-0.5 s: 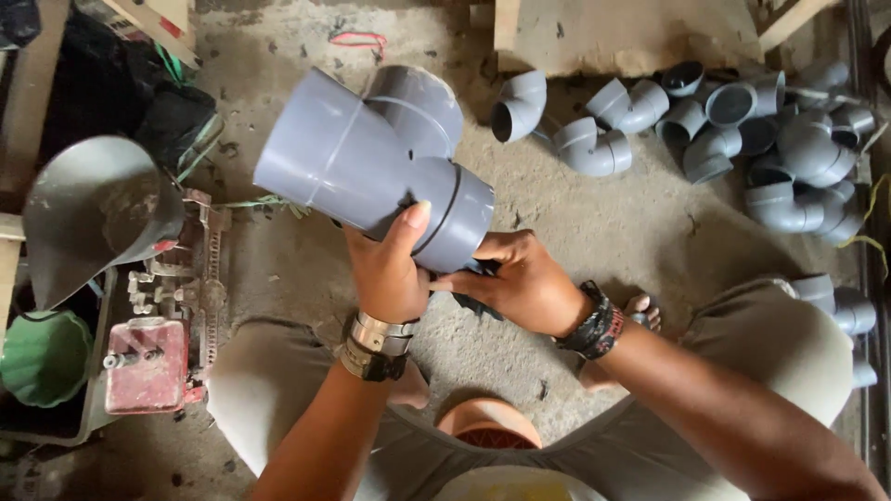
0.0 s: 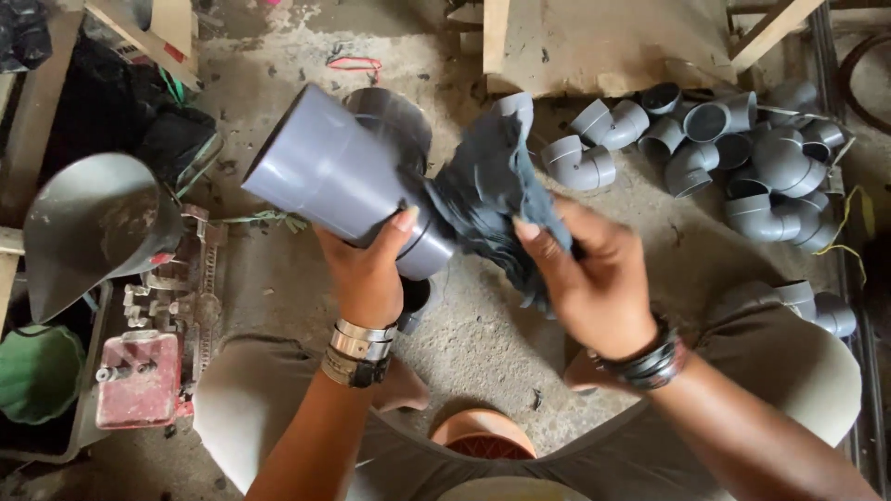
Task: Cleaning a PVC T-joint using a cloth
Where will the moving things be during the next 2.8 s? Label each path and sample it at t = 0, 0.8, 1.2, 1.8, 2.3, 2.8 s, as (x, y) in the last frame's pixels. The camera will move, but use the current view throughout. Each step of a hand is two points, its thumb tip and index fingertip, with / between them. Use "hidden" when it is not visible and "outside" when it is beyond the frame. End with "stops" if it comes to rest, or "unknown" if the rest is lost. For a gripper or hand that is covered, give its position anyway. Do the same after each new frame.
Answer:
large grey PVC T-joint: (355, 178) (420, 229) (464, 255) (493, 242) (518, 259) (495, 274)
left hand: (419, 216)/(338, 184) (478, 290)/(426, 228) (489, 322)/(448, 246) (499, 310)/(467, 242) (517, 302)/(477, 235) (487, 305)/(464, 258)
right hand: (510, 226)/(500, 212) (457, 262)/(473, 197) (516, 212)/(505, 170) (539, 212)/(542, 218) (543, 232)/(543, 221) (503, 249)/(516, 239)

